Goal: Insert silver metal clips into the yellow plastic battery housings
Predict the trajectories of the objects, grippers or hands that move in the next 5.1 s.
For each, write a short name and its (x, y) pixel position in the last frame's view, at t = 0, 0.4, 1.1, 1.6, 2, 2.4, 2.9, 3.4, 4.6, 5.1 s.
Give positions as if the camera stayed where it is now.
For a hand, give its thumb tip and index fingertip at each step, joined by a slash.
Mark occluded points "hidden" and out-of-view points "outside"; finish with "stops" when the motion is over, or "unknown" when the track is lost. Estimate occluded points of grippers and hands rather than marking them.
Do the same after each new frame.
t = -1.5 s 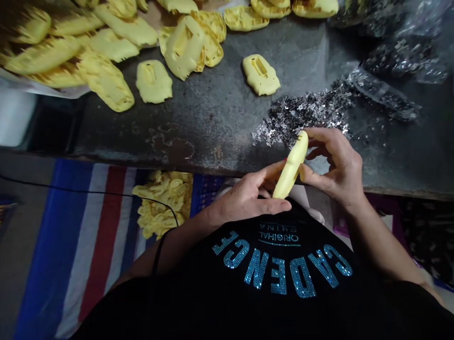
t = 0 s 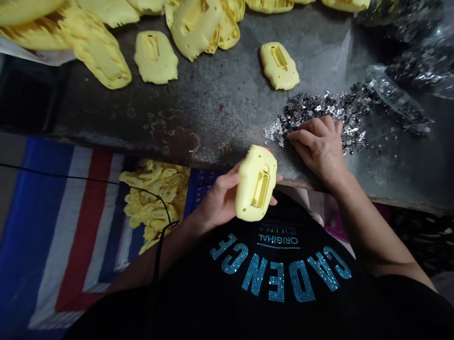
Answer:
yellow plastic battery housing: (255, 183) (255, 181) (266, 181) (275, 188) (277, 192) (280, 190) (280, 186) (281, 186) (289, 191) (287, 189)
small silver metal clip: hidden hidden (301, 167) (299, 175) (291, 177) (291, 179) (294, 176) (291, 177) (304, 181) (298, 179)
left hand: (251, 174)/(272, 157) (252, 168)/(271, 159) (262, 171)/(280, 159) (261, 172)/(289, 172) (269, 164)/(298, 180) (269, 162)/(299, 176) (268, 162)/(297, 173) (267, 163)/(296, 169) (279, 178)/(300, 166) (273, 159)/(301, 162)
right hand: (292, 139)/(288, 141) (286, 143)/(284, 144) (302, 167)/(306, 161) (306, 180)/(299, 181) (298, 182)/(289, 181) (299, 182)/(288, 183) (305, 178)/(292, 178) (305, 186)/(292, 182) (308, 180)/(315, 190) (305, 179)/(308, 187)

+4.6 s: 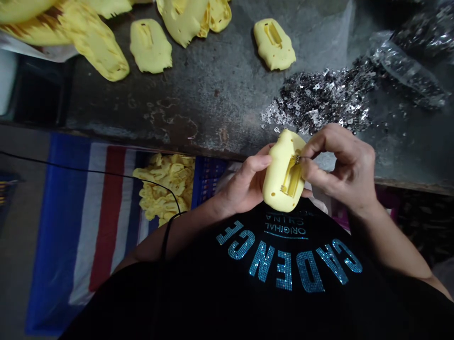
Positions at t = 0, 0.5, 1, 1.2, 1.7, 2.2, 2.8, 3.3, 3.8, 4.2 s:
yellow plastic battery housing: (284, 171) (283, 171) (287, 168) (290, 165) (290, 153) (313, 161) (292, 154) hidden hidden hidden
left hand: (272, 155)/(297, 146) (267, 139)/(298, 143) (278, 155)/(288, 150) (290, 159)/(289, 152) (298, 174)/(293, 155) (314, 188)/(315, 146) (285, 176)/(278, 155) (142, 188)/(123, 189) (239, 155)/(253, 155) (262, 161)/(274, 159)
right hand: (303, 158)/(310, 166) (300, 156)/(303, 164) (296, 163)/(290, 137) (297, 161)/(295, 134) (300, 152)/(318, 119) (310, 182)/(352, 132) (301, 158)/(330, 111) (271, 64)/(275, 38) (249, 159)/(241, 148) (269, 157)/(269, 159)

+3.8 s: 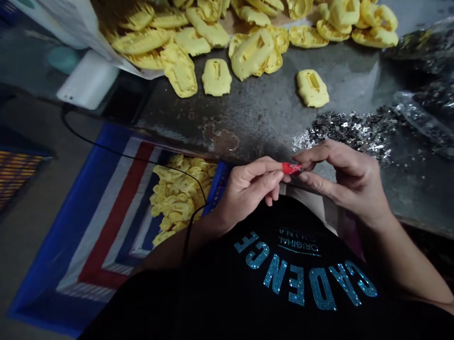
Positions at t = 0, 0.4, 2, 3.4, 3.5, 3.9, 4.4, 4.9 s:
yellow plastic battery housing: (312, 88) (312, 88) (305, 94) (318, 170) (324, 166) (302, 167) (308, 210) (310, 183)
left hand: (285, 173)/(293, 174) (301, 180)/(312, 180) (298, 103)/(305, 91) (311, 210)/(304, 146) (314, 194)/(311, 143) (296, 174)/(296, 150) (295, 208)/(297, 200) (304, 167)/(298, 169)
right hand: (295, 177)/(292, 168) (310, 178)/(309, 180) (362, 236)/(358, 231) (342, 169)/(327, 173) (345, 167)/(331, 174) (365, 166)/(361, 158) (324, 156)/(316, 147) (352, 163)/(351, 161)

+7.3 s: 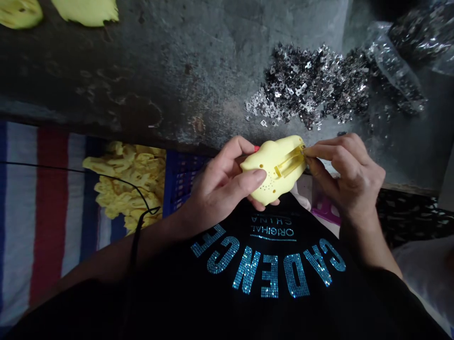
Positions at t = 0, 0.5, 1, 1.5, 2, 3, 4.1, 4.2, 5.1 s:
yellow plastic battery housing: (275, 169) (275, 168) (277, 170) (284, 169) (298, 186) (302, 190) (255, 176) (252, 167) (233, 156)
left hand: (271, 171)/(256, 161) (268, 166)/(255, 156) (269, 169)/(257, 158) (282, 204)/(270, 175) (272, 253)/(311, 152) (296, 234)/(303, 191) unknown
right hand: (309, 158)/(299, 157) (312, 160)/(306, 151) (315, 162)/(303, 150) (302, 155)/(303, 139) (309, 168)/(318, 157) (318, 182)/(341, 157) (282, 150)/(280, 150) (281, 147)/(282, 147) (280, 137)/(278, 138)

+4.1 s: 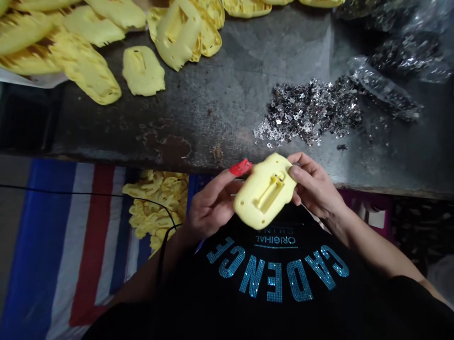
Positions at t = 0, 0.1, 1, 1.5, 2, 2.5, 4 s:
yellow plastic battery housing: (265, 191) (262, 183) (246, 175) (265, 180) (273, 185) (280, 189) (284, 181)
small silver metal clip: hidden hidden hidden (294, 175) (300, 184) (315, 184) (298, 177)
right hand: (285, 168)/(285, 167) (284, 166)/(287, 164) (285, 155)/(284, 155) (297, 182)/(295, 181) (302, 191)/(303, 190) (311, 192)/(317, 191) (305, 185)/(295, 186)

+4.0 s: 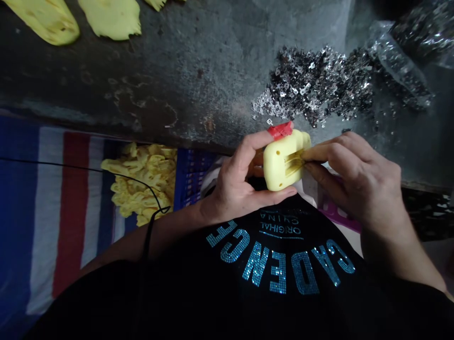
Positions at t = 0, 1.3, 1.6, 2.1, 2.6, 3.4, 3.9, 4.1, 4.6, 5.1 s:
yellow plastic battery housing: (286, 160) (298, 156) (297, 160) (218, 133) (236, 139) (257, 158) (279, 164) (280, 167) (284, 168) (283, 162)
small silver metal clip: hidden hidden hidden hidden hidden hidden (288, 152) (291, 154) (294, 157) (293, 144)
left hand: (297, 198)/(287, 134) (294, 175)/(305, 147) (291, 177)/(297, 164) (209, 135)/(224, 127) (229, 138)/(236, 132) (257, 153)/(255, 148) (279, 154)/(280, 156) (281, 153)/(279, 158) (287, 153)/(284, 156) (282, 149)/(281, 153)
right hand: (307, 166)/(297, 167) (298, 161)/(323, 133) (297, 165)/(324, 136) (274, 121)/(275, 124) (294, 136)/(291, 141) (301, 152)/(294, 156) (287, 153)/(293, 146) (286, 157)/(298, 143) (289, 151)/(296, 142) (296, 140)/(302, 137)

